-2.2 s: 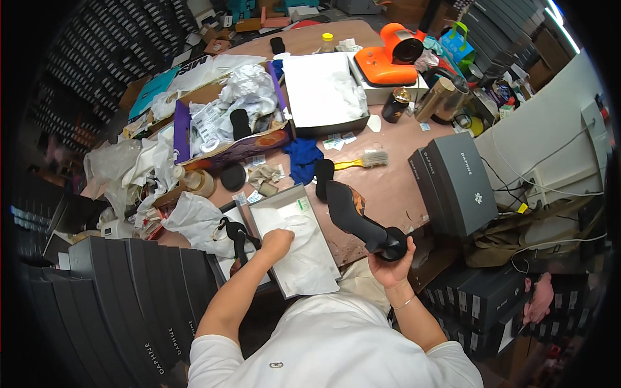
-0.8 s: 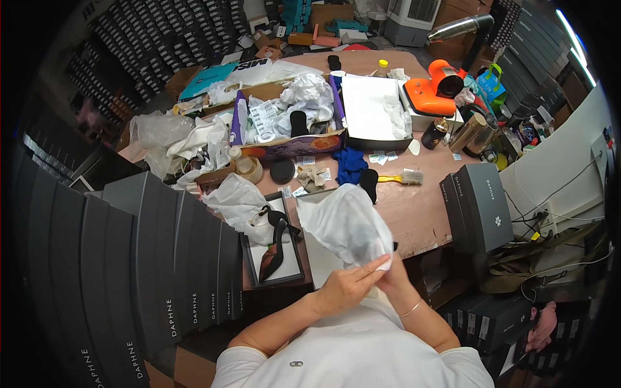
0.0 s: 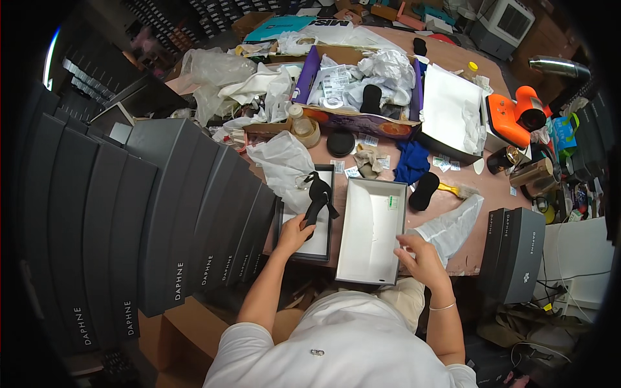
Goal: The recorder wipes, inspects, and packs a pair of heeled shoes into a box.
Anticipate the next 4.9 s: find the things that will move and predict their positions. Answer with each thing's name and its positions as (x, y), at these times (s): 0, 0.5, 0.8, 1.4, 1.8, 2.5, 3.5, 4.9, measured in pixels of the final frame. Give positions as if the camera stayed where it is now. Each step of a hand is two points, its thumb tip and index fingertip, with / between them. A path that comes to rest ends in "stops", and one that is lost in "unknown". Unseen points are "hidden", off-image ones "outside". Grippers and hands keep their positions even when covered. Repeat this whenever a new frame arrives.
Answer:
leopard-print high-heeled shoe: (314, 206) (342, 253) (393, 217) (394, 285) (370, 296) (373, 277) (392, 285) (444, 267)
white dust bag: (283, 169) (283, 169) (292, 172) (353, 190) (332, 221) (342, 248) (385, 272) (436, 270)
left hand: (315, 229)/(309, 218) (342, 264)/(354, 257) (300, 153)/(283, 136) (341, 221)/(339, 216) (323, 240)/(341, 223) (373, 285)/(392, 282) (370, 316)/(377, 319) (358, 234)/(372, 228)
right hand: (400, 251)/(402, 234) (380, 286)/(363, 252) (407, 280)/(392, 242) (439, 319)/(399, 288) (420, 284)/(379, 275) (386, 257)/(373, 251) (384, 261)/(392, 235) (441, 285)/(435, 270)

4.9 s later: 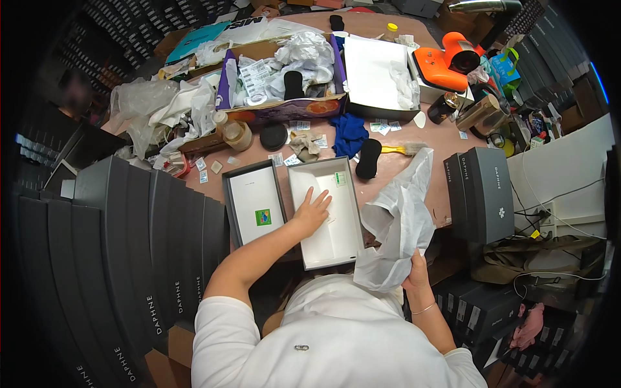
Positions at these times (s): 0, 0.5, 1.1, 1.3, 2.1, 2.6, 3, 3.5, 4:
leopard-print high-heeled shoe: (402, 195) (402, 195) (402, 195) (402, 195) (402, 195) (403, 202) (347, 202) (331, 207) hidden
white dust bag: (412, 179) (412, 179) (412, 179) (412, 179) (412, 179) (405, 208) (348, 214) (325, 212) hidden
leopard-print high-heeled shoe: (403, 228) (319, 220) (316, 236) (317, 237) (310, 223) (310, 223) hidden hidden hidden
white dust bag: (396, 233) (321, 219) (319, 241) (320, 246) (307, 231) (307, 231) (307, 231) (307, 231) hidden
grey shoebox base with white interior: (327, 213) (327, 213) (327, 213) (327, 213) (327, 213) (327, 213) (327, 213) (327, 213) (306, 221)
grey DAPHNE shoebox lid: (256, 205) (256, 205) (256, 205) (256, 205) (256, 205) (256, 205) (256, 205) (257, 213) (337, 212)
white divider sheet: (325, 218) (320, 155) (323, 223) (325, 221) (327, 212) (327, 212) hidden hidden hidden
left hand: (316, 220)/(328, 211) (294, 168)/(289, 161) (315, 229)/(316, 216) (319, 233)/(318, 222) (362, 198)/(368, 202) (371, 207)/(390, 215) (328, 198)/(314, 175) (292, 240)/(286, 242) (312, 237)/(295, 222)
right hand: (413, 246)/(402, 233) (317, 243)/(324, 230) (340, 252)/(341, 245) (342, 250)/(343, 247) (400, 199)/(404, 191) (396, 248)/(386, 242) (366, 242)/(363, 215) (346, 224)/(348, 204) (358, 205)/(361, 202)

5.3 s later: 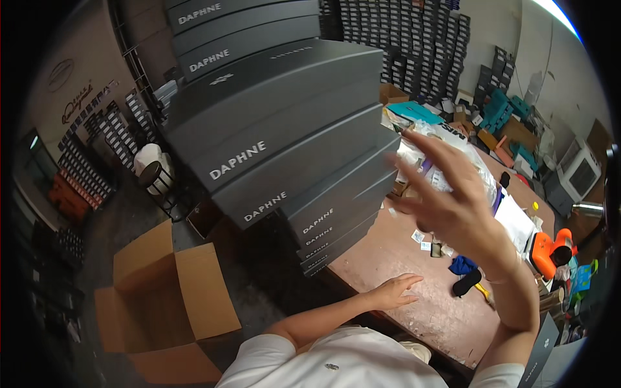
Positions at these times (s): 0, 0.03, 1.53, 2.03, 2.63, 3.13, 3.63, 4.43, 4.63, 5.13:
grey shoebox base with white interior: (291, 131) (291, 131) (413, 304) (435, 283) stops
grey DAPHNE shoebox lid: (267, 82) (267, 82) (421, 298) (438, 284) (393, 256) stops
leopard-print high-heeled shoe: hidden hidden hidden hidden hidden hidden (458, 283) (413, 257) (429, 278) (445, 265)
white dust bag: hidden hidden hidden hidden (431, 289) (423, 287) (458, 281) (407, 269) (413, 282) (390, 217)
left hand: (414, 301)/(420, 279) (412, 300)/(417, 277) (401, 286)/(397, 288) (405, 275)/(404, 277) (411, 272)/(418, 255) (408, 301)/(406, 295) (427, 286)/(434, 277) (399, 275)/(406, 271) (402, 270)/(404, 278) (383, 262)/(387, 242)
right hand: (429, 211)/(418, 180) (360, 198)/(319, 168) (419, 325)/(420, 329) (453, 308)/(444, 310) (434, 300)/(444, 290) (420, 296)/(436, 281) (460, 293)/(466, 286) (418, 306)/(422, 303) (439, 286)/(444, 271) (443, 289)/(455, 284)

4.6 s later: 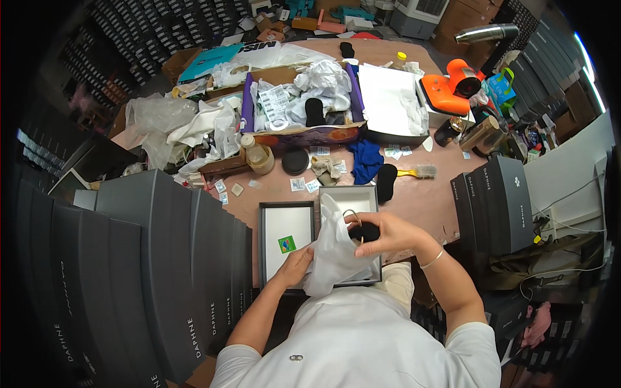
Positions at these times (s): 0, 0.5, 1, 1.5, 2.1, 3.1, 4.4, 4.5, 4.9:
leopard-print high-heeled shoe: (342, 238) (345, 211) (329, 254) (330, 254) (325, 252) (320, 266) (328, 257) (328, 262) (311, 261)
white dust bag: (331, 249) (252, 210) (268, 211) stops
crumpled white tissue wad: hidden (339, 202) (321, 247) (337, 199) stops
white toe insert: hidden hidden hidden (316, 250) (345, 207) (345, 207) (322, 256) (316, 258) (310, 261)
left hand: (310, 248)/(320, 246) (288, 249)/(273, 230) (304, 247)/(326, 245) (304, 252)/(325, 250) (292, 255)/(312, 245) (301, 233)/(312, 233) (309, 254)/(322, 249) (317, 265)/(316, 254) (299, 263)/(307, 256)
right hand: (358, 253)/(350, 225) (365, 236)/(373, 218) (327, 256)/(324, 239) (327, 257)/(326, 255) (295, 255)/(305, 247) (305, 301)/(300, 273) (325, 248)/(326, 238) (321, 264)/(321, 253) (316, 286)/(312, 262)

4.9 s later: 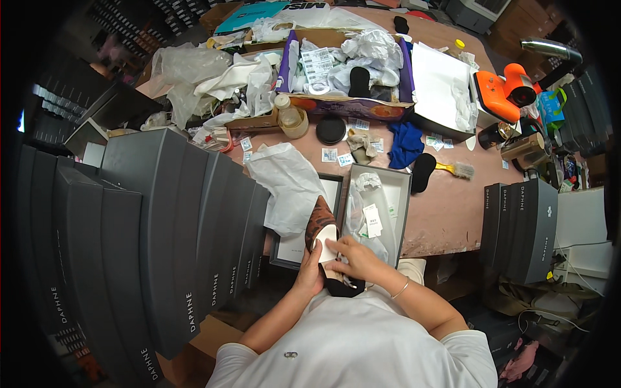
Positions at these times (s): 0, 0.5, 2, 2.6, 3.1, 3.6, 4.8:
leopard-print high-heeled shoe: (329, 247) (333, 247) (318, 196) stops
leopard-print high-heeled shoe: hidden hidden hidden (345, 219) (344, 236) (351, 225) (420, 253)
white dust bag: (361, 225) (361, 225) (361, 225) (365, 231) (385, 262) (380, 239) (383, 181)
left hand: (315, 240)/(324, 233) (329, 248)/(332, 240) (291, 205)/(271, 191) (338, 232)/(336, 222) (328, 223)/(340, 203) (329, 203)/(338, 200) (305, 147)/(328, 141)
right hand: (328, 268)/(329, 241) (351, 222)/(358, 212) (355, 253)/(364, 230) (370, 224)/(376, 211) (339, 224)/(334, 214) (380, 230)/(379, 218) (438, 271)/(442, 261)

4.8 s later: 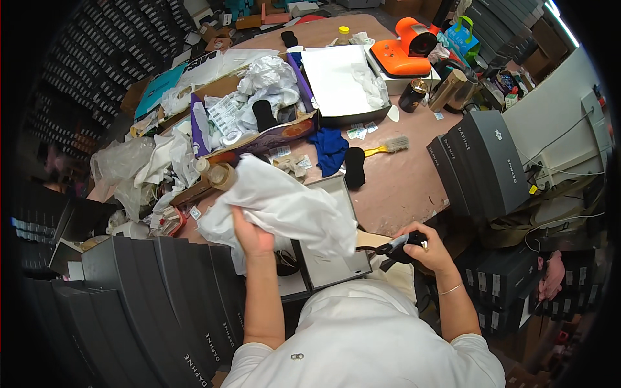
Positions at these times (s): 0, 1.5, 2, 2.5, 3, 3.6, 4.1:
leopard-print high-heeled shoe: (378, 243) (302, 255) (302, 255) (306, 263) (314, 265) (318, 275) (309, 266)
white dust bag: (289, 206) (308, 239) stops
left hand: (232, 200)/(250, 185) (276, 249)/(298, 240) (281, 250)/(297, 240) (269, 225)/(279, 224) (284, 229)/(304, 230) (284, 244)/(299, 236) (281, 256)/(314, 248)
right hand: (404, 251)/(404, 241) (326, 252)/(326, 247) (275, 251)/(286, 251) (274, 260)/(277, 255) (304, 290)/(307, 266) (320, 269)/(328, 276) (332, 198)/(330, 192)

